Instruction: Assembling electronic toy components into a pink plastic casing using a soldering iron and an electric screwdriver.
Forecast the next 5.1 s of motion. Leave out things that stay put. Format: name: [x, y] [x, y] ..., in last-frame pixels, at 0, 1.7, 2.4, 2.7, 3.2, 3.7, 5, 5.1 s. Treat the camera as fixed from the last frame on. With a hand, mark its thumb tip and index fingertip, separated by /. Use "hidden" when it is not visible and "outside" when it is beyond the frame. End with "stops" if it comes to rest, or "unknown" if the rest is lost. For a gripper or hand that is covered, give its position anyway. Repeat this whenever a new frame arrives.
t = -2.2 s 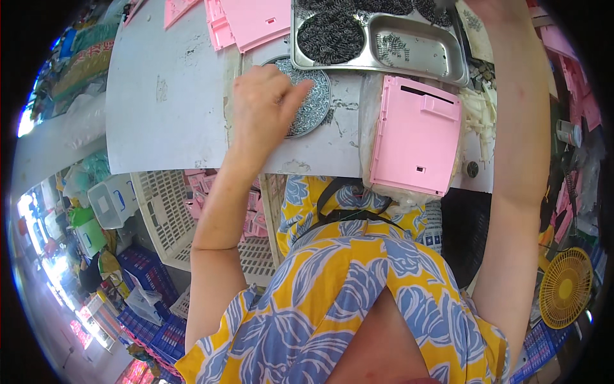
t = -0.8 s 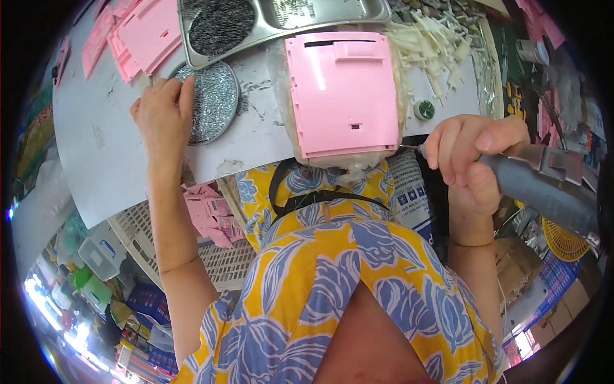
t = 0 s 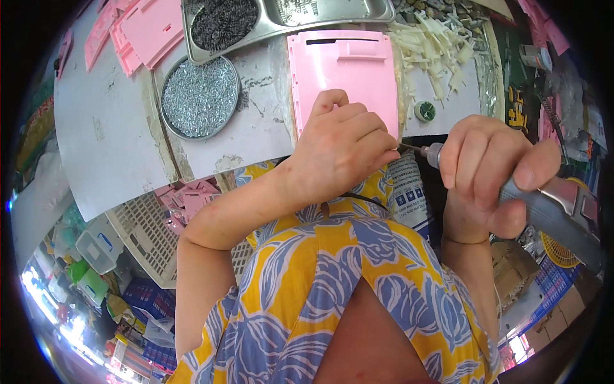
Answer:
grey electric screwdriver: [547, 209] [550, 125] [519, 30] [507, 25] [492, 4] outside outside outside
left hand: [388, 155]/[388, 147] [381, 109]/[379, 100] [209, 89]/[199, 89] [203, 86]/[197, 87] [321, 102]/[321, 91] [312, 108]/[305, 97] [285, 83]/[276, 77] [241, 84]/[230, 76]
right hand: [502, 224]/[515, 174] [530, 149]/[527, 93] [463, 12]/outside [434, 9]/[438, 4] [530, 57]/outside [355, 64]/outside [272, 31]/outside [274, 39]/[272, 11]

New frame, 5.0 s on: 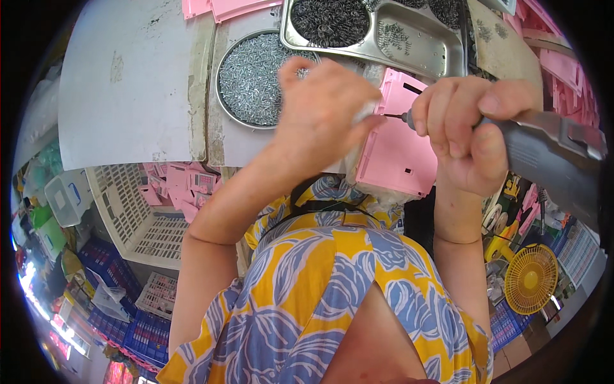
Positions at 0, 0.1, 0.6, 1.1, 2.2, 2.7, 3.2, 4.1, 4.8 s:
closed pink plastic toy casing: [401, 136] [401, 136] [401, 136] [401, 136] [401, 136] [401, 136] [401, 136] [413, 141] hidden
grey electric screwdriver: [537, 154] [530, 143] [504, 123] [537, 228] [479, 240] [508, 280] [501, 293] [557, 246] [581, 173]
left hand: [370, 109]/[369, 101] [323, 86]/[318, 74] [315, 94]/[306, 91] [376, 156]/[380, 148] [364, 143]/[375, 136] [369, 187]/[370, 181] [367, 190]/[382, 181] [457, 108]/[457, 99] [159, 181]/[151, 177]
right hand: [488, 136]/[487, 90] [463, 120]/[465, 90] [406, 110]/[421, 86] [504, 234]/[506, 182] [392, 226]/[411, 196] [476, 287]/[487, 244] [467, 295]/[478, 254] [561, 254]/[576, 234] [549, 161]/[566, 120]

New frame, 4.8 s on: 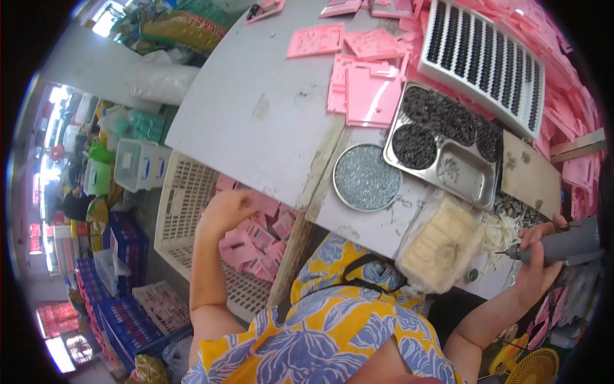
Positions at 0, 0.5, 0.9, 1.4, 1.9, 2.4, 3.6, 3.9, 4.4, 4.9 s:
grey electric screwdriver: [566, 246] [563, 270] [571, 242] hidden hidden hidden hidden hidden [579, 209] [579, 209]
open pink casing with circuit board and wires: [390, 8] [390, 1] outside [474, 222] [457, 246] [460, 248] [453, 245] [449, 243] [454, 243] [447, 242]
left hand: [251, 210]/[245, 204] [385, 15]/[376, 14] outside [410, 271]/[429, 267] [405, 271]/[418, 268] [422, 279]/[437, 274] [386, 256]/[389, 252] [369, 295]/[374, 288] [403, 272]/[408, 266] [396, 274]/[401, 267]
right hand: [536, 244]/[555, 211] [534, 259]/[557, 229] [547, 247]/[575, 249] [471, 220]/[442, 210] [463, 241]/[468, 257] [468, 255]/[469, 263] [420, 289]/[427, 272] [402, 273]/[411, 268] [532, 233]/[532, 229] [525, 79]/[528, 75]

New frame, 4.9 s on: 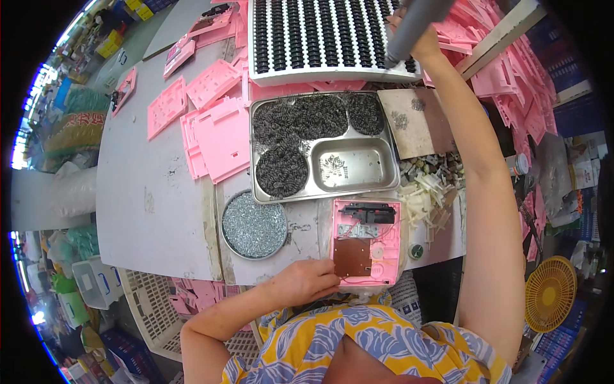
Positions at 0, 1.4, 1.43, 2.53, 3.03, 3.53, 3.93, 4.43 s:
white plastic latch piece: hidden hidden hidden [457, 219] [414, 264] [394, 273] [392, 255] [391, 256]
left hand: [335, 290]/[336, 282] [332, 286]/[334, 279] [332, 287]/[334, 279] [359, 162]/[356, 156] [374, 264]/[384, 260] [378, 275]/[379, 252] [364, 270]/[369, 260] [367, 275]/[378, 255]
right hand: [394, 20]/[395, 14] [379, 272]/[386, 268] [379, 272]/[386, 269] [455, 219]/[457, 209] [403, 263]/[407, 251] [398, 278]/[394, 260] [401, 258]/[402, 248] [390, 258]/[392, 250]

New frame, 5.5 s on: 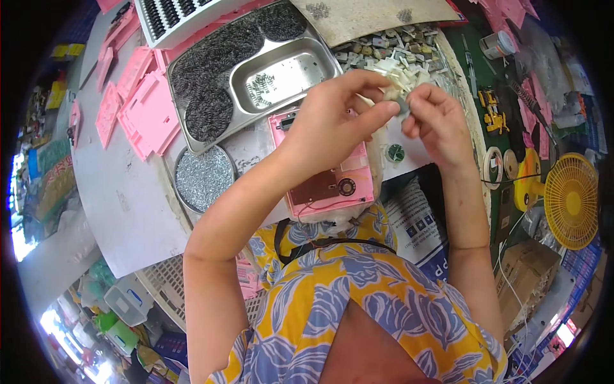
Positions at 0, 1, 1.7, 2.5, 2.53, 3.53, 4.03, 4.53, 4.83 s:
small grey plastic latch piece: [403, 106] [437, 140] [401, 151] [372, 176] [372, 176] [364, 189] [371, 179] [384, 159] [373, 154]
left hand: [387, 114]/[383, 97] [397, 10]/outside [380, 106]/[382, 94] [356, 196]/[353, 167] [356, 196]/[353, 167] [347, 199]/[342, 186] [339, 174]/[335, 167] [348, 136]/[342, 137] [314, 155]/[311, 150]
right hand: [415, 100]/[407, 101] [438, 155]/[435, 123] [403, 160]/[399, 140] [374, 189]/[366, 156] [374, 190]/[366, 156] [368, 197]/[364, 189] [373, 189]/[375, 183] [391, 166]/[394, 156] [382, 159]/[380, 147]

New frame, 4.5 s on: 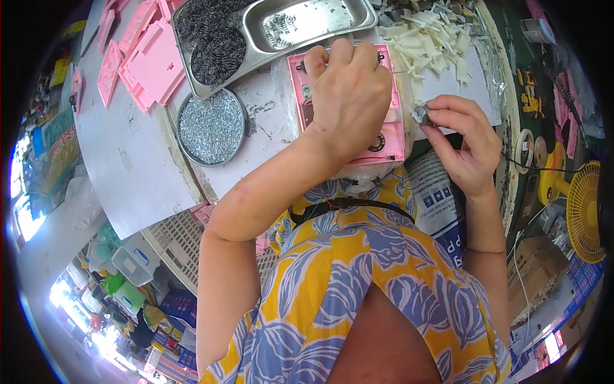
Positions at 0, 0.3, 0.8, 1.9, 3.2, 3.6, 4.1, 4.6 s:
small grey plastic latch piece: [421, 114] [408, 108] [383, 87] [384, 88] hidden hidden hidden hidden
left hand: [380, 86]/[373, 85] [339, 101]/[337, 95] [336, 96]/[334, 90] [346, 88]/[341, 82] [353, 107]/[351, 86] [342, 97]/[338, 89] [349, 100]/[345, 92] [339, 102]/[339, 90]
right hand: [428, 124]/[434, 112] [416, 115]/[417, 100] [394, 97]/[391, 83] [391, 94]/[389, 78] [366, 99]/[364, 89] [367, 101]/[365, 86] [368, 97]/[369, 86] [357, 101]/[358, 91]

